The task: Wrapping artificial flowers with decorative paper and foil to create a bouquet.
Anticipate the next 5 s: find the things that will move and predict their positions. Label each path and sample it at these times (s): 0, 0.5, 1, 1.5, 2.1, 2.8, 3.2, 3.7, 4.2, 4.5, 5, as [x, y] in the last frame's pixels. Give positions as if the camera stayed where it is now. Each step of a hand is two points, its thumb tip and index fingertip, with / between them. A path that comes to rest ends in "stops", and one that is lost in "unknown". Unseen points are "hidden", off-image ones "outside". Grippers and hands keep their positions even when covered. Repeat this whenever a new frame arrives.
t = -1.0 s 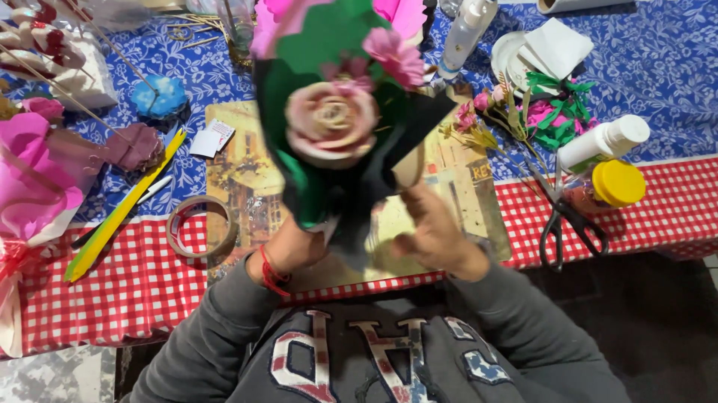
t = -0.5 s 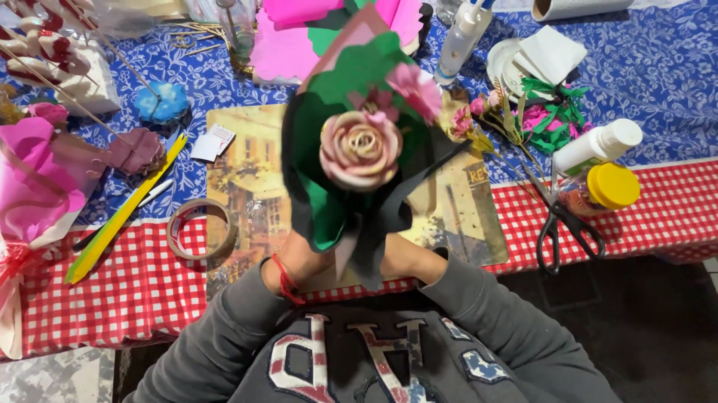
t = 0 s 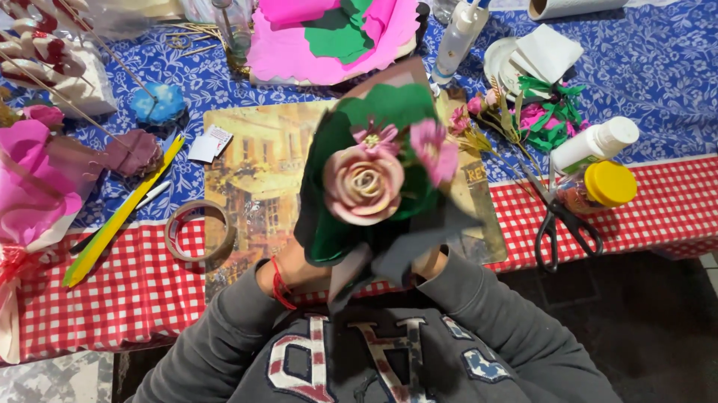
paper-wrapped bouquet of pink artificial flowers: [379, 185] [369, 219] [380, 220] [417, 209] [392, 214] [387, 219] [403, 219] [382, 179] [409, 172] [404, 180] [388, 195]
left hand: [360, 248]/[372, 210] [360, 259]/[362, 221] [369, 244]/[366, 206] [375, 260]/[377, 225] [379, 266]/[383, 237] [382, 266]/[388, 238] [368, 259]/[369, 208] [356, 241]/[359, 212] [363, 260]/[371, 227] [370, 266]/[375, 223] [353, 272]/[370, 242]
right hand: [357, 253]/[346, 222] [295, 263]/[286, 228] [296, 272]/[281, 204] [492, 229]/[437, 116] [415, 253]/[388, 220] [414, 255]/[387, 231] [526, 225]/[494, 146] [441, 188]/[423, 144] [402, 226]/[385, 175] [385, 251]/[365, 195] [394, 240]/[374, 181]

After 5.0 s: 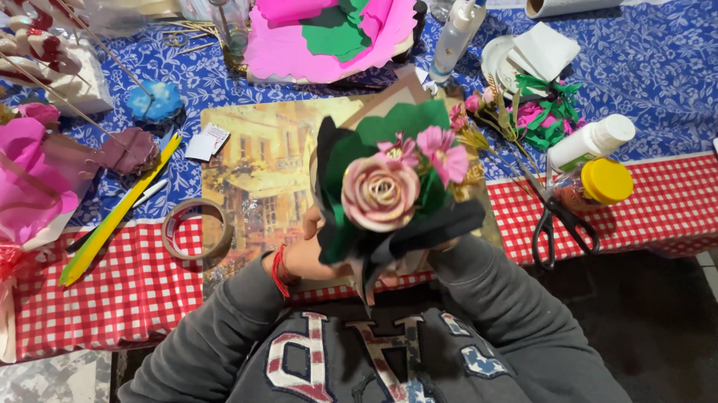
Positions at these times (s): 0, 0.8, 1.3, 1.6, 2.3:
paper-wrapped bouquet of pink artificial flowers: [390, 188] [385, 203] [368, 171] [369, 158] [383, 144]
left hand: [355, 266]/[371, 236] [366, 234]/[366, 191] [379, 241]/[383, 201] [356, 218]/[375, 201] [373, 239]/[377, 193]
right hand: [397, 234]/[376, 174] [459, 237]/[438, 170] [430, 222]/[445, 225] [431, 223]/[472, 174] [405, 244]/[389, 254]

